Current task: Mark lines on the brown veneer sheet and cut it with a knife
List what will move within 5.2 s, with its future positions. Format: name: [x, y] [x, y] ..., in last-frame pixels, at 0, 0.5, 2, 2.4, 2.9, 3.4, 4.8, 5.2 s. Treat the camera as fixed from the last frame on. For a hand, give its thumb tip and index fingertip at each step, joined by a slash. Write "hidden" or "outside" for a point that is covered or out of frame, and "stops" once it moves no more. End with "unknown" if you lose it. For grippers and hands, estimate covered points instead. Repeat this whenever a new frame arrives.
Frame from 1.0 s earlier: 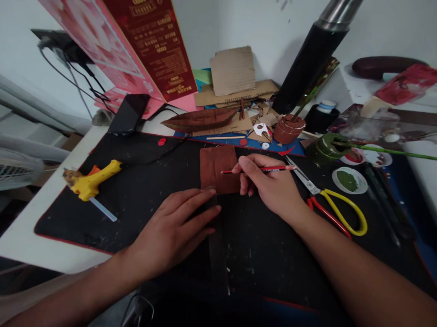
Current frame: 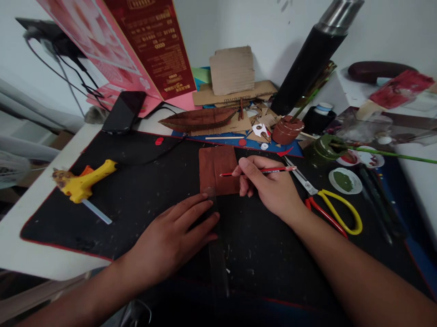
red pencil: [258, 171] [258, 172] [254, 171] [254, 171] [259, 170] [265, 166] [262, 168] [268, 165]
clear plastic ruler: [216, 238] [215, 238] [214, 246] [214, 246] [214, 245] [215, 245] [202, 225] [208, 201]
left hand: [212, 232]/[219, 217] [212, 232]/[218, 218] [214, 231]/[218, 218] [213, 231]/[219, 219] [212, 230]/[219, 218] [211, 229]/[218, 218] [201, 223]/[205, 235] [190, 204]/[191, 204]
right hand: [238, 157]/[234, 177] [237, 157]/[234, 178] [235, 156]/[233, 175] [236, 157]/[233, 176] [243, 153]/[236, 173] [250, 146]/[244, 172] [247, 151]/[239, 173] [256, 145]/[244, 168]

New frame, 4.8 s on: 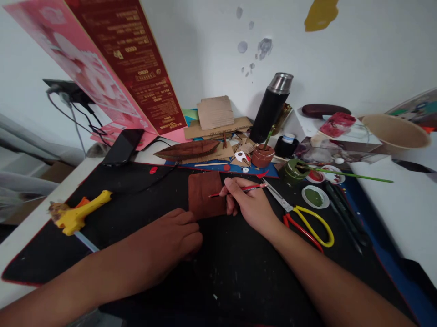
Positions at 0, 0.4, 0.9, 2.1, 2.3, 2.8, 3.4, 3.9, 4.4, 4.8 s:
red pencil: [238, 191] [243, 188] [253, 182] [244, 188] [245, 188] [246, 187] [245, 187] [243, 187] stops
clear plastic ruler: [190, 248] [195, 223] [208, 219] [205, 219] [205, 220] [205, 218] [205, 218] stops
left hand: [189, 246]/[192, 257] [178, 227]/[180, 227] [197, 215]/[202, 212] [191, 223]/[196, 217] [191, 224]/[196, 218] [193, 223]/[199, 216] [189, 224]/[201, 217] [188, 224]/[201, 216] stops
right hand: [224, 177]/[222, 196] [231, 173]/[225, 191] [240, 165]/[234, 183] [229, 173]/[226, 191] [229, 174]/[226, 191] [230, 172]/[228, 189] [229, 173]/[227, 191] stops

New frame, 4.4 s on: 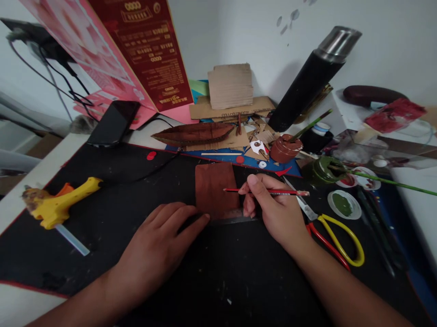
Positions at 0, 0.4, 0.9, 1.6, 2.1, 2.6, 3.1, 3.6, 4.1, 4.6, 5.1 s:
red pencil: [267, 192] [266, 191] [267, 190] [251, 209] [248, 209] [245, 207] [253, 207] [265, 200] [266, 199] [266, 201] [270, 194]
left hand: [190, 228]/[206, 219] [189, 227]/[206, 219] [190, 228]/[207, 218] [189, 228]/[207, 218] [190, 228]/[207, 218] [190, 228]/[207, 219] [188, 228]/[206, 218] [187, 226]/[207, 218] [190, 226]/[206, 219] [190, 226]/[207, 218] [199, 225]/[192, 212]
right hand: [248, 173]/[241, 195] [247, 173]/[239, 195] [249, 173]/[242, 194] [227, 195]/[226, 218] [224, 196]/[224, 220] [221, 192]/[222, 217] [229, 192]/[231, 217] [237, 183]/[239, 211] [239, 183]/[241, 211] [239, 183]/[242, 211] [252, 174]/[244, 199]

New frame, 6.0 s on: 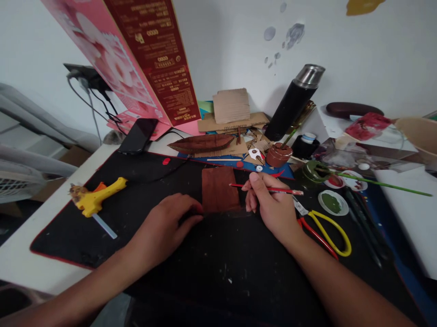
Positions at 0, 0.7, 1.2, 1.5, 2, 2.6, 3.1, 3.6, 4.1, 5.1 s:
left hand: [198, 213]/[200, 215] [207, 208]/[208, 204] [199, 218]/[196, 215] [201, 217]/[199, 215] [206, 217]/[203, 207] [206, 216]/[203, 208] [206, 215]/[204, 207] [205, 216]/[204, 205] [201, 215]/[198, 214] [200, 213]/[202, 208]
right hand: [250, 172]/[244, 191] [250, 168]/[245, 188] [249, 167]/[245, 187] [247, 168]/[244, 188] [246, 169]/[242, 189] [244, 172]/[240, 191] [244, 174]/[239, 192] stops

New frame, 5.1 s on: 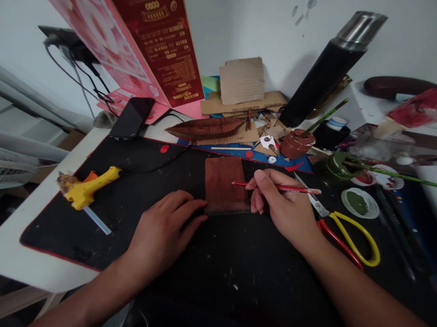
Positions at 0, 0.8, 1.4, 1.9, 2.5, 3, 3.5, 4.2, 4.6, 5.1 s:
red pencil: [276, 187] [262, 201] [259, 201] [259, 201] [259, 201] [259, 201] [259, 202] [259, 201] [258, 200] [261, 198]
right hand: [254, 169]/[248, 190] [237, 185]/[235, 207] [235, 188]/[233, 211] [235, 188]/[234, 211] [235, 188]/[234, 210] [235, 188]/[234, 210] [234, 187]/[234, 210] [234, 188]/[234, 211] [234, 186]/[233, 209] [238, 183]/[236, 206]

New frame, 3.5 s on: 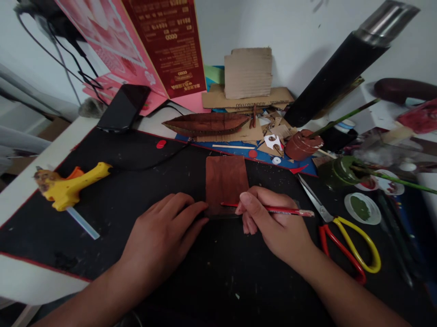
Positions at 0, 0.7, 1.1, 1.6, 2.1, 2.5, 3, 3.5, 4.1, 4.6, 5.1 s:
red pencil: [267, 209] [267, 208] [267, 207] [270, 205] [286, 203] [285, 204] [296, 203] [316, 204] [289, 207] [276, 206] [273, 206]
clear plastic ruler: [212, 212] [211, 211] [211, 212] [211, 211] [213, 213] [213, 214] [213, 222] [223, 224] [219, 247] [209, 242] [211, 254]
left hand: [203, 215]/[204, 208] [203, 214]/[204, 208] [203, 215]/[205, 207] [203, 215]/[205, 207] [208, 220]/[205, 208] [208, 221]/[205, 211] [205, 228]/[200, 223] [172, 220]/[160, 205] [211, 189]/[213, 183] [213, 181]/[216, 179] [209, 207]/[212, 198]
right hand: [240, 192]/[238, 216] [241, 193]/[239, 217] [241, 191]/[238, 215] [246, 189]/[241, 213] [265, 181]/[253, 204] [266, 182]/[252, 204] [279, 182]/[261, 203] [304, 176]/[275, 198] [271, 184]/[255, 206] [255, 188]/[246, 210] [252, 188]/[244, 211]

